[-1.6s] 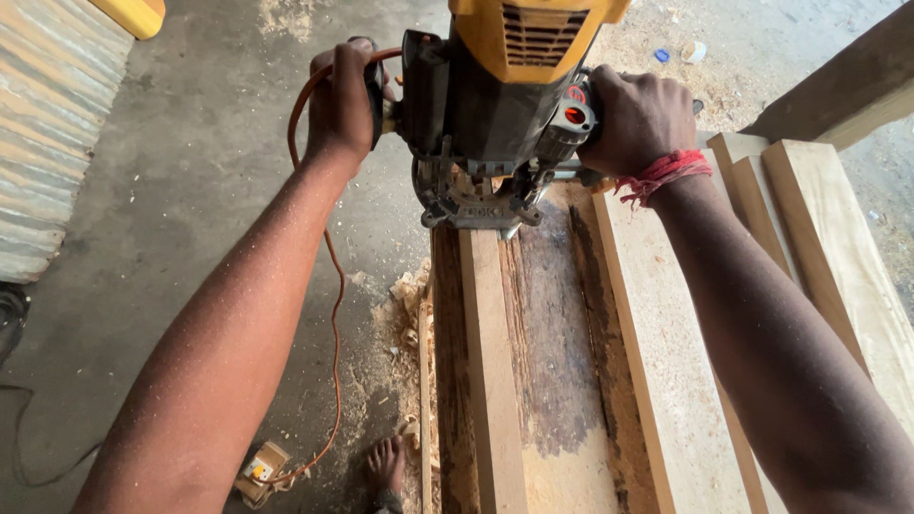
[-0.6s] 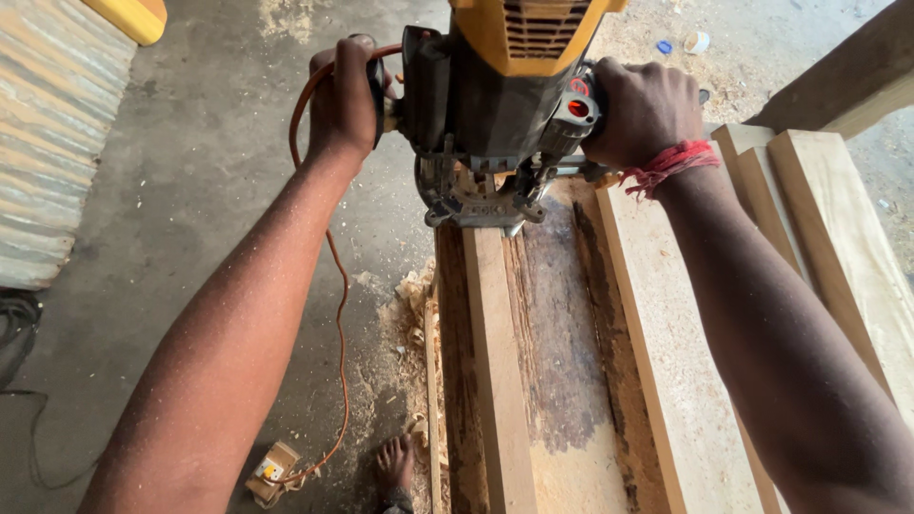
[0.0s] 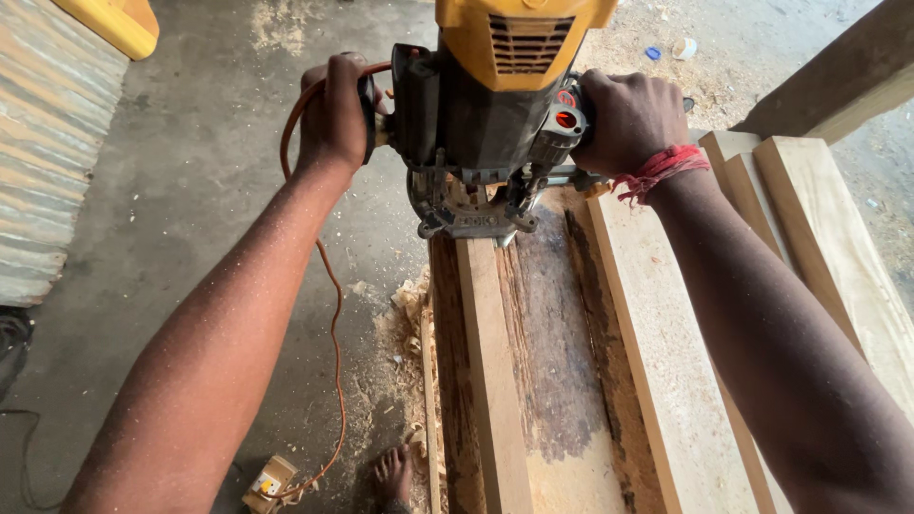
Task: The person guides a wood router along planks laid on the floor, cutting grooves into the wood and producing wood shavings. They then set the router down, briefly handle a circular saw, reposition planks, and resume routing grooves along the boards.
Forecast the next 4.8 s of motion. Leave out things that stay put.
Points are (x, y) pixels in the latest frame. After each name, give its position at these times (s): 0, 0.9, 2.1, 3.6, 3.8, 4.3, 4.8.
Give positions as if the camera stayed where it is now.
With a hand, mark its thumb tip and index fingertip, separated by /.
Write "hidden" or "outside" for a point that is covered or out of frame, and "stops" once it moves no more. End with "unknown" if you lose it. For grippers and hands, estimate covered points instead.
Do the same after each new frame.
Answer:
yellow and black plunge router: (490, 114) (491, 114) (491, 106) (476, 159) (482, 163) (485, 160) (485, 143)
left hand: (351, 43)/(377, 92) (353, 42)/(376, 96) (352, 34)/(369, 78) (320, 105)/(340, 143) (325, 108)/(343, 147) (328, 108)/(351, 145) (326, 88)/(357, 119)
right hand: (578, 131)/(585, 99) (583, 140)/(583, 105) (587, 133)/(598, 122) (549, 183)/(568, 136) (551, 186)/(572, 138) (561, 181)/(580, 142) (559, 166)/(589, 138)

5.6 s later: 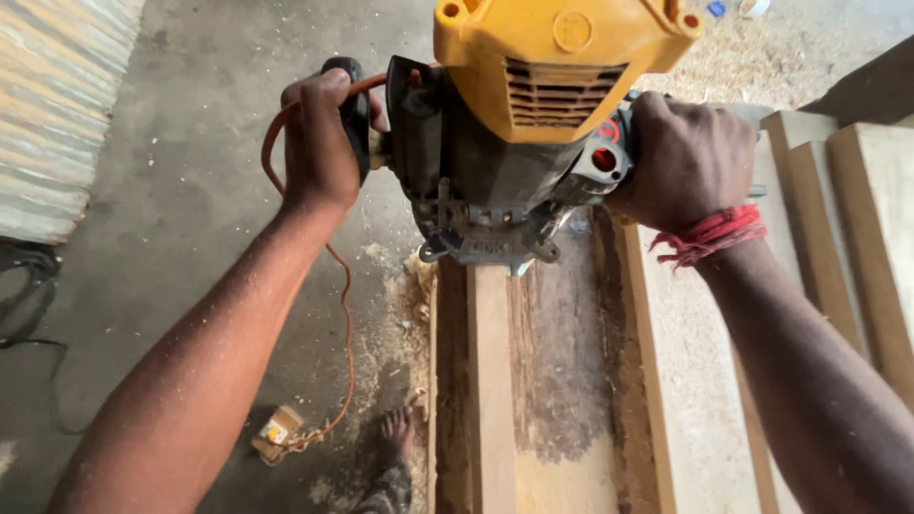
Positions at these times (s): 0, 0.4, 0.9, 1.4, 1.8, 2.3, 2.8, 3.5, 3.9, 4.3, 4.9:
yellow and black plunge router: (517, 140) (526, 139) (526, 141) (526, 121) (507, 94) (524, 68) (519, 60) (524, 21) (529, 16) (528, 21) (522, 56)
left hand: (332, 72)/(363, 117) (328, 71)/(364, 118) (332, 69)/(361, 116) (345, 50)/(369, 96) (348, 20)/(393, 43) (346, 7)/(381, 51) outside/(378, 35) outside/(378, 10) outside/(385, 2) outside/(385, 1) outside/(382, 32)
right hand: (593, 172)/(646, 138) (606, 167)/(654, 134) (589, 163)/(643, 119) (602, 134)/(641, 126) (618, 120)/(646, 103) (621, 117)/(640, 89) (615, 107)/(640, 73) (623, 87)/(639, 54) (620, 81)/(644, 45) (621, 78)/(643, 48) (615, 97)/(631, 64)

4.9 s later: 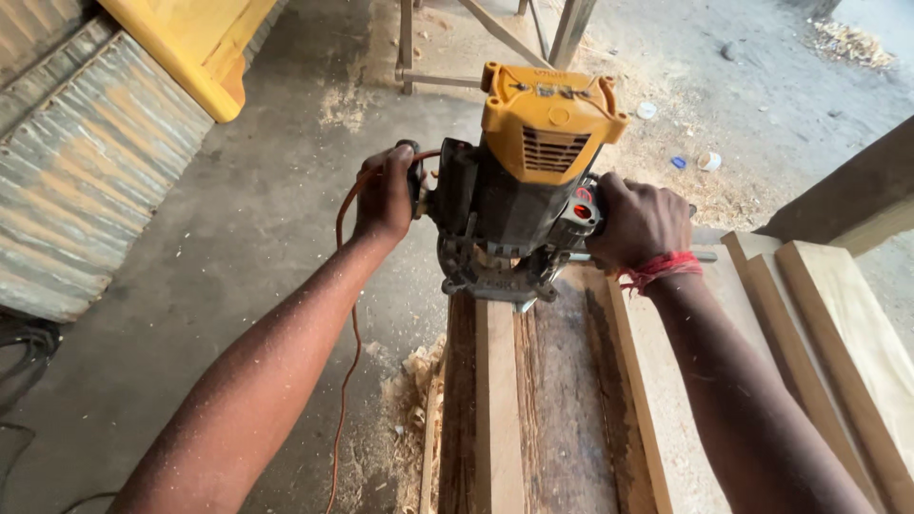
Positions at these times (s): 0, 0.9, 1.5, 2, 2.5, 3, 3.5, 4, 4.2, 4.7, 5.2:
yellow and black plunge router: (521, 191) (511, 221) (509, 255) (513, 268) (519, 284) (531, 275) (549, 256) (602, 348) (628, 450) outside outside
left hand: (408, 138)/(419, 171) (397, 164)/(407, 195) (399, 201)/(411, 226) (418, 210)/(429, 234) (433, 213)/(439, 227) (441, 220)/(443, 244) (449, 190)/(456, 222) (536, 252)/(544, 288) (567, 334)/(573, 372) outside outside
right hand: (594, 223)/(604, 200) (582, 245)/(597, 223) (558, 272)/(594, 249) (576, 284)/(579, 246) (593, 291)/(587, 256) (585, 293)/(589, 261) (637, 294)/(636, 273) (707, 456)/(713, 439) outside outside outside

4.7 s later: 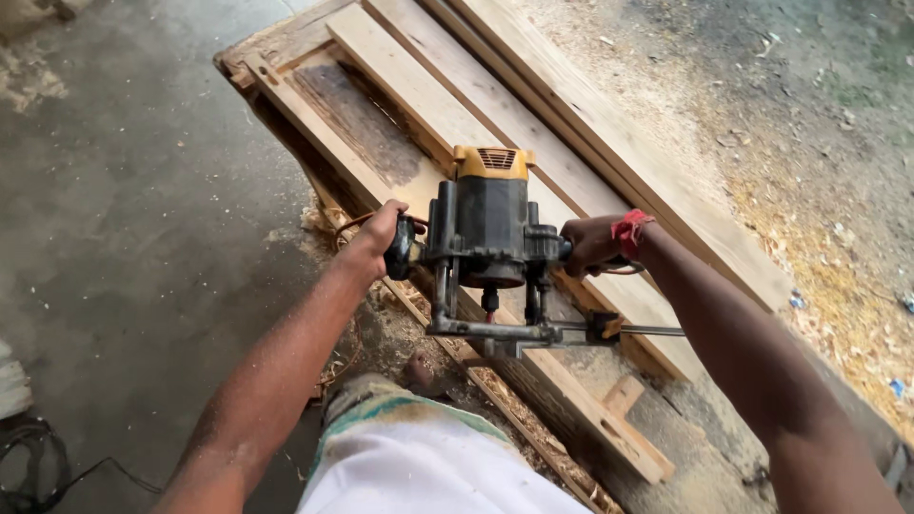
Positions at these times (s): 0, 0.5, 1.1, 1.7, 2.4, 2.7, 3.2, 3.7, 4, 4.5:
yellow and black plunge router: (490, 243) (553, 352) (671, 453) outside outside (715, 501) (722, 497) (732, 490) (736, 490) (744, 487)
left hand: (410, 194)/(433, 217) (462, 300)/(487, 323) (580, 381)/(601, 407) (646, 466)/(663, 488) (618, 481)/(638, 507) (607, 458)/(627, 471) (629, 454)/(640, 474) (645, 448)/(623, 451) (650, 448)/(617, 446) (659, 445)/(633, 444)
right hand: (572, 280)/(575, 275) (648, 397)/(658, 384) (763, 513)/(770, 497) outside outside outside/(746, 501) outside/(759, 511) outside outside outside

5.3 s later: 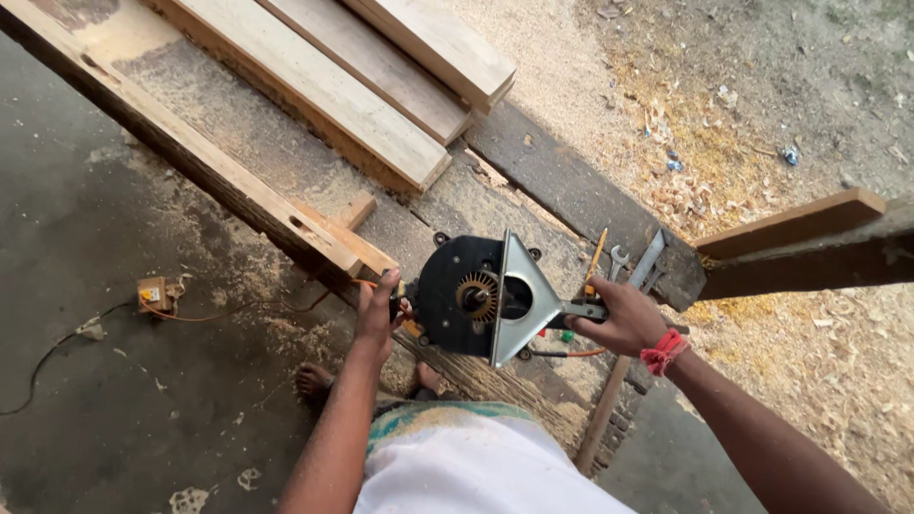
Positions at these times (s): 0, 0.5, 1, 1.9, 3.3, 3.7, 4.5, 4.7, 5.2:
yellow and black plunge router: (476, 297) (477, 297) (471, 297) (490, 299) (507, 322) (507, 322) (507, 322) (507, 322) hidden
narrow wooden plank with routed slots: (164, 124) (164, 124) (164, 124) (164, 124) (104, 68) (134, 88) (84, 63) (82, 59) (76, 59)
small wooden wedge: (350, 241) (350, 241) (350, 241) (350, 241) (372, 244) (374, 254) (360, 248) (329, 208) (381, 194)
left hand: (396, 269)/(390, 271) (394, 270)/(391, 264) (389, 271)/(385, 267) (399, 300)/(402, 304) (278, 161)/(284, 208) (294, 187)/(265, 243) (290, 174)/(278, 225) (289, 171)/(270, 214) (282, 154)/(272, 210)
right hand: (571, 321)/(591, 306) (569, 320)/(593, 306) (567, 319)/(593, 307) (606, 293)/(597, 249) (375, 213)/(400, 240) (392, 241)/(410, 264) (378, 232)/(400, 256) (361, 188)/(401, 203) (410, 184)/(427, 217)

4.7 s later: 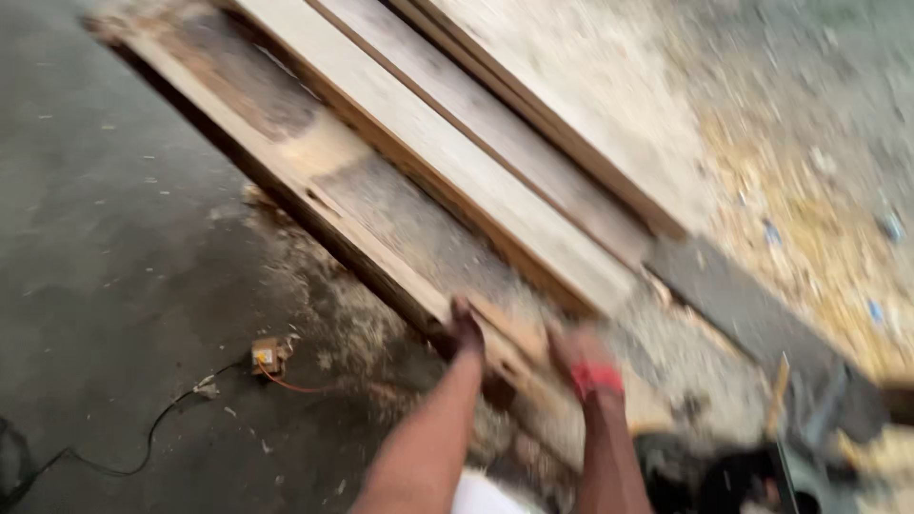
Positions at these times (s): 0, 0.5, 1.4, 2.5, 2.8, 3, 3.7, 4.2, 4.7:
narrow wooden plank with routed slots: (326, 207) (334, 206) (257, 242) outside outside outside outside outside outside
small wooden wedge: (511, 330) (560, 314) (558, 294) stops
left hand: (460, 283)/(425, 314) (457, 267)/(430, 312) (362, 419)/(395, 387) outside outside outside outside outside outside
right hand: (545, 312)/(570, 319) (586, 305)/(595, 334) (404, 431)/(412, 406) outside outside outside outside outside outside

